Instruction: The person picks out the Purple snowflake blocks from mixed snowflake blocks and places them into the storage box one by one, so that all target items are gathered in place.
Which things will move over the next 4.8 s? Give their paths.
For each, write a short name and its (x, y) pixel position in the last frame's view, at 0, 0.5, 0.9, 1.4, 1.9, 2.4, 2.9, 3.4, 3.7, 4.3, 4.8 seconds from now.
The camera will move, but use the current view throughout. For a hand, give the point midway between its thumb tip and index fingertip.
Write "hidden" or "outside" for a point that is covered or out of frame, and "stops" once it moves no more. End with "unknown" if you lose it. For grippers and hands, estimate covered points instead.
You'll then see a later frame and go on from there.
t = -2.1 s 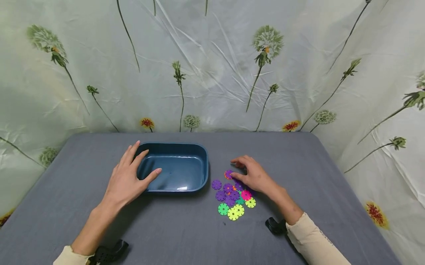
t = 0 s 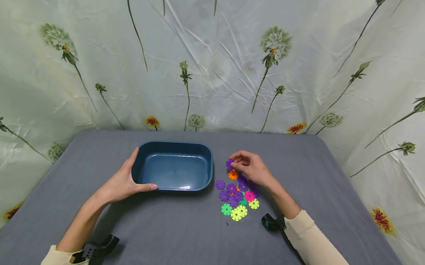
purple snowflake block: (230, 164) (226, 158) (221, 155) (213, 156) (207, 157) (204, 155) (202, 160) (200, 158) (199, 159) (198, 163) (199, 164)
right hand: (229, 163) (225, 157) (221, 154) (213, 155) (206, 155) (203, 155) (200, 159) (198, 158) (198, 158) (196, 160) (196, 162)

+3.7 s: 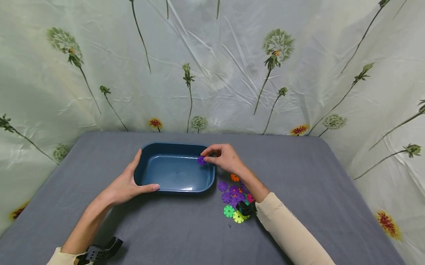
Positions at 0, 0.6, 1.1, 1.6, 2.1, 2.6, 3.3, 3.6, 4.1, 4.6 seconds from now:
right hand: (201, 159) (199, 162) (198, 163) (199, 163) (207, 160) (219, 162) (224, 172) (223, 179) (219, 186) (220, 187)

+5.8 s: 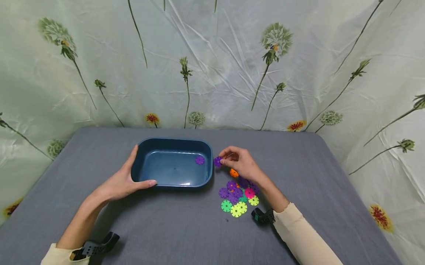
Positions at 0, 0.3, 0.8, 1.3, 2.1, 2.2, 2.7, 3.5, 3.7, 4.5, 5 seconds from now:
purple snowflake block: (218, 162) (218, 154) (210, 156) (204, 157) (200, 161) (200, 161) (200, 168) stops
right hand: (218, 161) (218, 154) (211, 154) (205, 156) (200, 159) (199, 159) (197, 165) (197, 165) (197, 164) (218, 162) (226, 165)

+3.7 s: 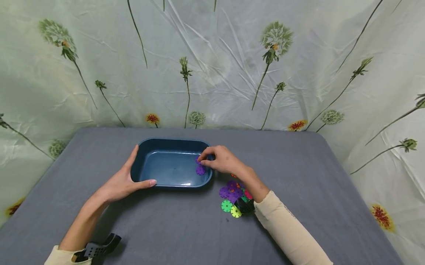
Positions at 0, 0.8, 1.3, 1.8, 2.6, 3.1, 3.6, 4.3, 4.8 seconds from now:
purple snowflake block: (243, 178) (243, 178) (243, 178) (243, 178) (243, 178) (243, 176) (242, 176) (239, 174) (234, 165)
right hand: (197, 164) (218, 162) (226, 165) (232, 169) (239, 175) (239, 177) (238, 176) (238, 173) (235, 165)

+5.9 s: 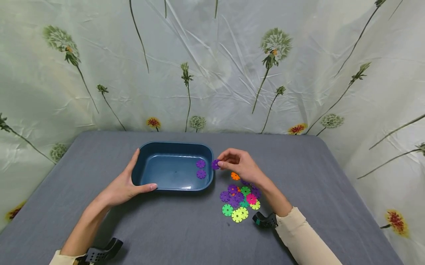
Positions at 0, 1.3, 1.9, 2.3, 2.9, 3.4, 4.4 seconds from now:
purple snowflake block: (216, 164) (200, 177) (198, 182) stops
right hand: (217, 164) (200, 176) (197, 180) (196, 180) (203, 177) (216, 174) (228, 182)

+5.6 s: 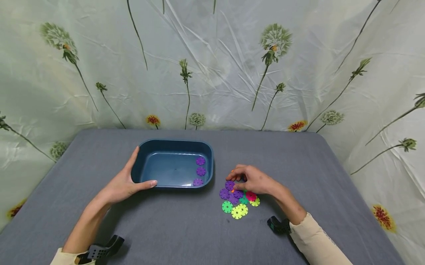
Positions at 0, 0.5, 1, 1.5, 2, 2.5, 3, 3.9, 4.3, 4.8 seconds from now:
purple snowflake block: (230, 185) (229, 184) (225, 177) (220, 166) (216, 160) (210, 158) (205, 153) (195, 152) (192, 152) (189, 154)
right hand: (228, 186) (228, 185) (224, 176) (220, 166) (216, 160) (209, 156) (205, 152) (195, 151) (191, 151) (188, 154)

